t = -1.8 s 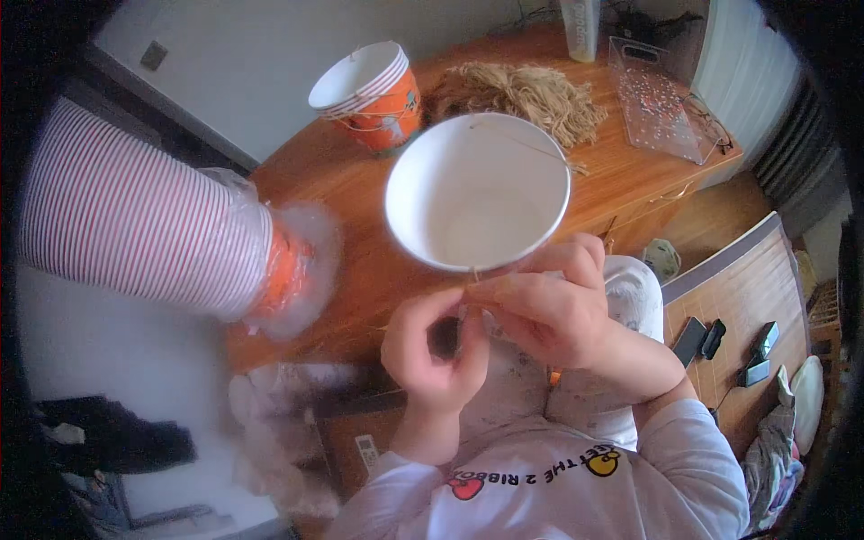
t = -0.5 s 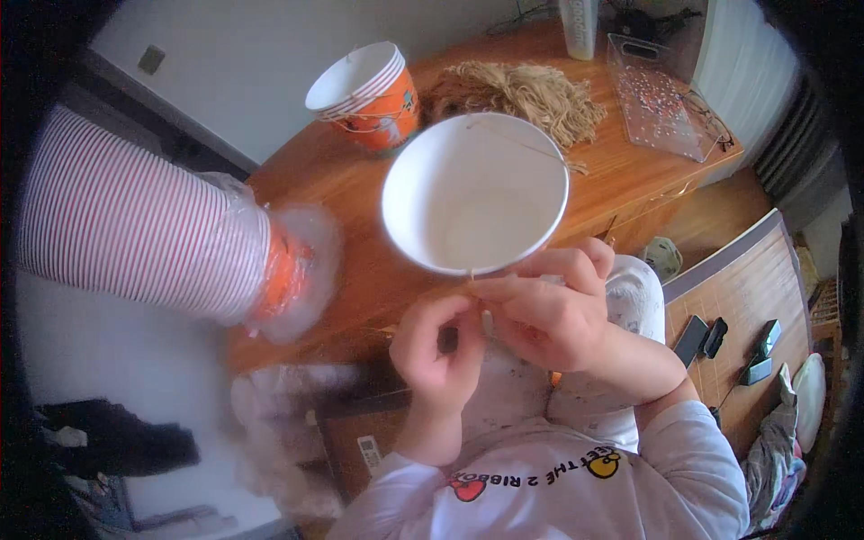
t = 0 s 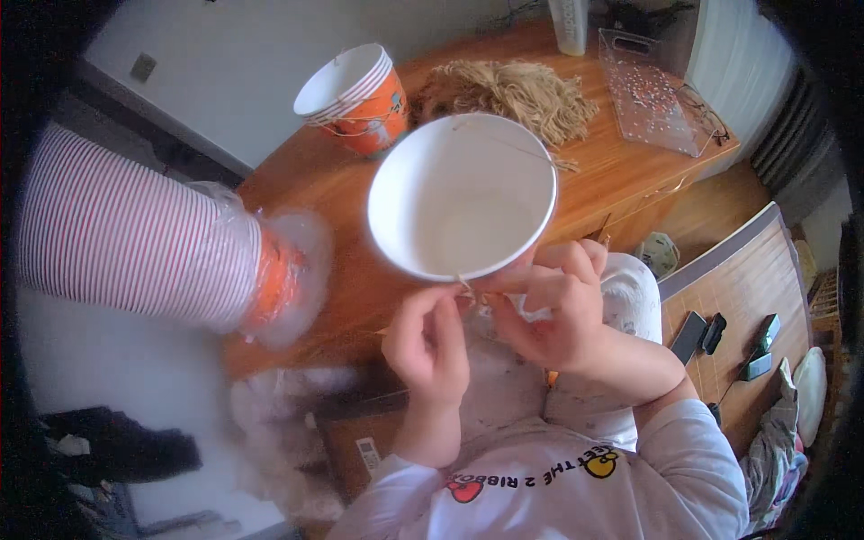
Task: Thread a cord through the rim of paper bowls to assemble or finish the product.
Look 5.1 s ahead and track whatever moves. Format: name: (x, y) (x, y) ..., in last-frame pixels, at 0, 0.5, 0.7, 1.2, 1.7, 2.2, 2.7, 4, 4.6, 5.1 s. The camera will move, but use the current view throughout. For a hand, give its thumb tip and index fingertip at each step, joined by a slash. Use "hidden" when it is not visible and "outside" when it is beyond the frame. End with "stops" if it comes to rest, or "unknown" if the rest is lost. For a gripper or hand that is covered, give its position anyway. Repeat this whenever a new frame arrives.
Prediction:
orange paper bowl with white interior: (462, 200) (462, 199) (461, 198) (465, 200) (469, 202) (472, 204) (476, 201) (333, 37) (348, 84) (346, 78)
thin tan cord: (548, 163) (548, 162) (546, 161) (552, 171) (554, 182) (547, 225) (479, 312) hidden hidden hidden
left hand: (447, 296)/(448, 286) (469, 297)/(462, 284) (468, 296)/(461, 284) (450, 293)/(454, 293) (463, 308)/(459, 303) (437, 303)/(438, 297) (452, 286)/(422, 263) (337, 32)/(322, 27) (360, 100)/(333, 104) (356, 98)/(330, 41)
right hand: (497, 300)/(508, 288) (492, 302)/(500, 297) (493, 303)/(502, 295) (491, 324)/(499, 322) (494, 324)/(502, 322) (501, 355)/(513, 353) (516, 368)/(527, 355) (489, 261)/(492, 248) (495, 266)/(493, 252) (500, 263)/(498, 247)

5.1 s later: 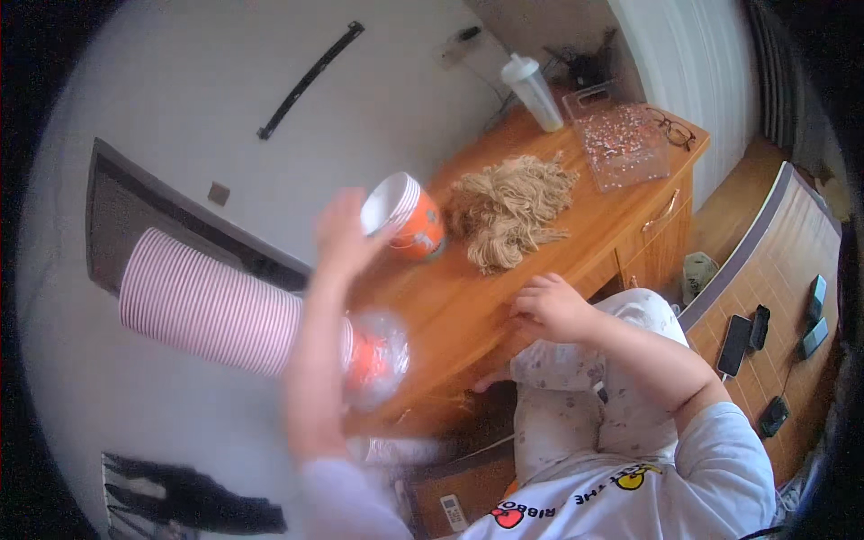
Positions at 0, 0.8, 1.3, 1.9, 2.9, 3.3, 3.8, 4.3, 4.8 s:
orange paper bowl with white interior: hidden (140, 286) (68, 241) (460, 310) (450, 297) stops
thin tan cord: hidden hidden (513, 326) hidden hidden (505, 390) (500, 389) (495, 389) (490, 388)
left hand: (391, 228)/(362, 189) (128, 256)/(131, 260) (66, 263)/(64, 266) (429, 352)/(424, 346) (486, 440)/(470, 358) (501, 396)/(492, 355) (484, 384)/(520, 351) (506, 395)/(513, 387) (487, 374)/(484, 379)
right hand: (521, 325)/(518, 313) (518, 225)/(526, 221) (564, 467)/(561, 458) (622, 475)/(602, 483) (528, 422)/(522, 413) (514, 391)/(506, 380) (501, 387)/(489, 370) (498, 390)/(480, 380) (495, 381)/(493, 354)

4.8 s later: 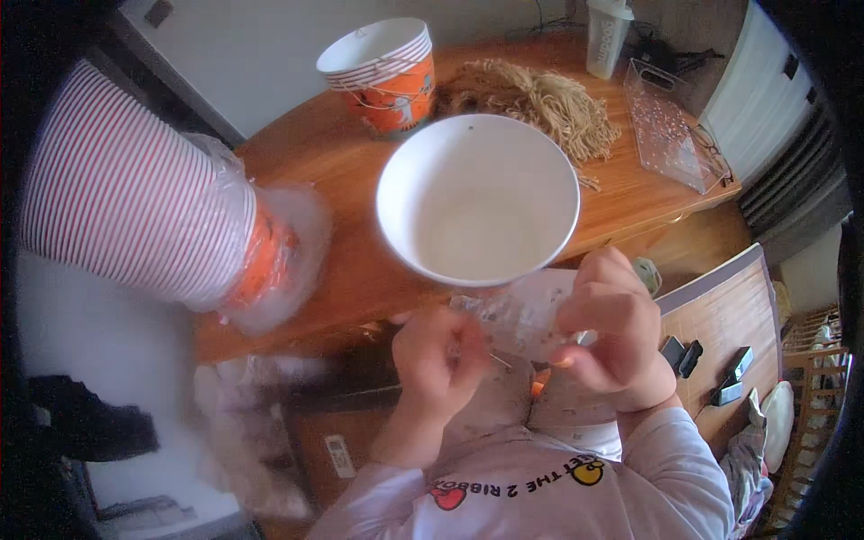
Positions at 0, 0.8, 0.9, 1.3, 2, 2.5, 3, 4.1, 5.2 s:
thin tan cord: (499, 360) (489, 299) (485, 303) (492, 347) (491, 337) (478, 306) (476, 304) (466, 293) (474, 289)
left hand: (476, 329)/(469, 334) (476, 299)/(472, 305) (475, 294)/(470, 303) (472, 299)/(471, 297) (464, 312)/(469, 301) (462, 314)/(452, 303) (454, 312)/(447, 309) (456, 317)/(447, 308) (455, 322)/(444, 312)
right hand: (532, 361)/(559, 325) (514, 323)/(514, 293) (503, 316)/(500, 280) (493, 330)/(485, 285) (505, 371)/(521, 351) (502, 360)/(521, 350) (511, 343)/(518, 317) (502, 341)/(486, 312) (495, 336)/(494, 309)

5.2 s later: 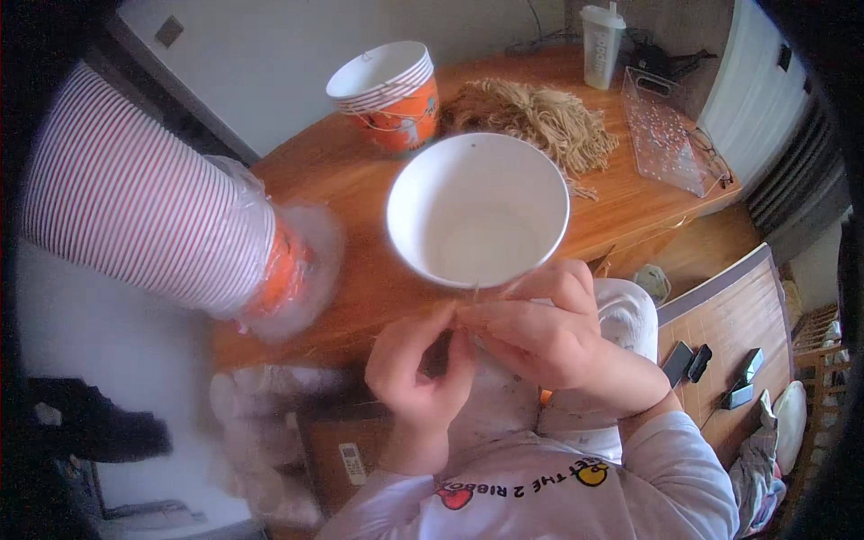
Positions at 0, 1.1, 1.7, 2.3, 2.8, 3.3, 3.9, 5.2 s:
orange paper bowl with white interior: (477, 212) (478, 213) (479, 214) (479, 215) (477, 213) (482, 213) (479, 213) (469, 351)
thin tan cord: (474, 297) (470, 295) (478, 303) (474, 297) (471, 297) (471, 309) (476, 315) (567, 379)
left hand: (457, 329)/(447, 319) (455, 329)/(450, 322) (468, 318)/(461, 310) (472, 313)/(464, 303) (469, 311)/(464, 300) (465, 323)/(462, 316) (480, 338)/(479, 329) (345, 276)/(303, 242)
right hand: (493, 340)/(489, 314) (488, 335)/(495, 322) (506, 316)/(520, 300) (504, 312)/(513, 297) (501, 321)/(504, 301) (504, 347)/(512, 331) (508, 360)/(508, 346) (580, 367)/(595, 363)

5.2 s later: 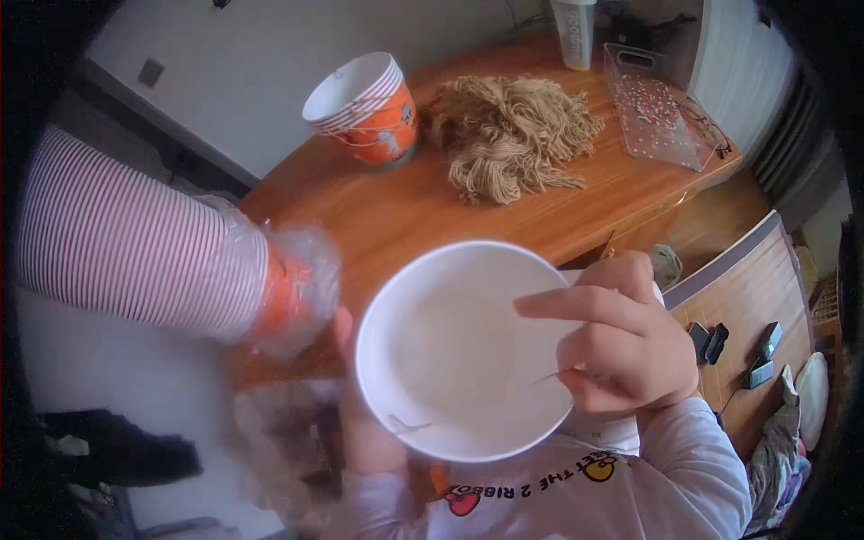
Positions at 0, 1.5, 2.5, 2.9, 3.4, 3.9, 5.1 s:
orange paper bowl with white interior: (466, 351) (479, 215) (479, 215) (479, 215) (479, 215) (481, 215) (469, 210)
thin tan cord: (551, 377) (555, 276) (555, 245) (557, 246) (556, 240) (526, 220) (538, 243)
left hand: (341, 287)/(302, 259) (466, 328)/(507, 341) (544, 361)/(553, 359) (496, 316)/(521, 349) (493, 300)/(518, 332) (481, 295)/(500, 316) (469, 309)/(458, 296)
right hand: (565, 363)/(579, 360) (584, 333)/(578, 273) (543, 348)/(556, 288) (564, 318)/(570, 263) (547, 309)/(539, 281) (500, 314)/(478, 288) (511, 326)/(515, 303)

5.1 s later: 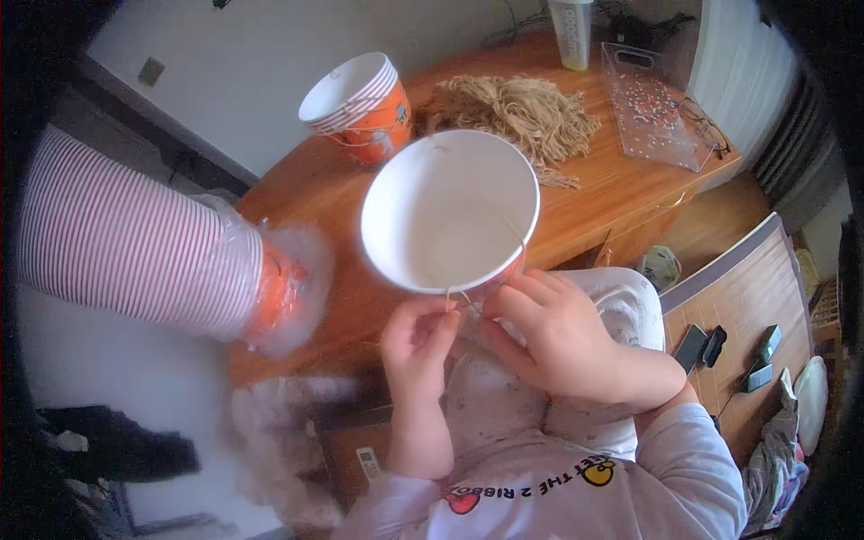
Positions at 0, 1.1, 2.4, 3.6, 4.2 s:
thin tan cord: (522, 247) (518, 251) (504, 235) stops
left hand: (452, 314)/(442, 302) (449, 322)/(454, 311) (450, 324)/(440, 321) stops
right hand: (495, 332)/(498, 310) (492, 347)/(484, 329) (474, 339)/(448, 312) (476, 331)/(476, 324) (477, 324)/(488, 320)

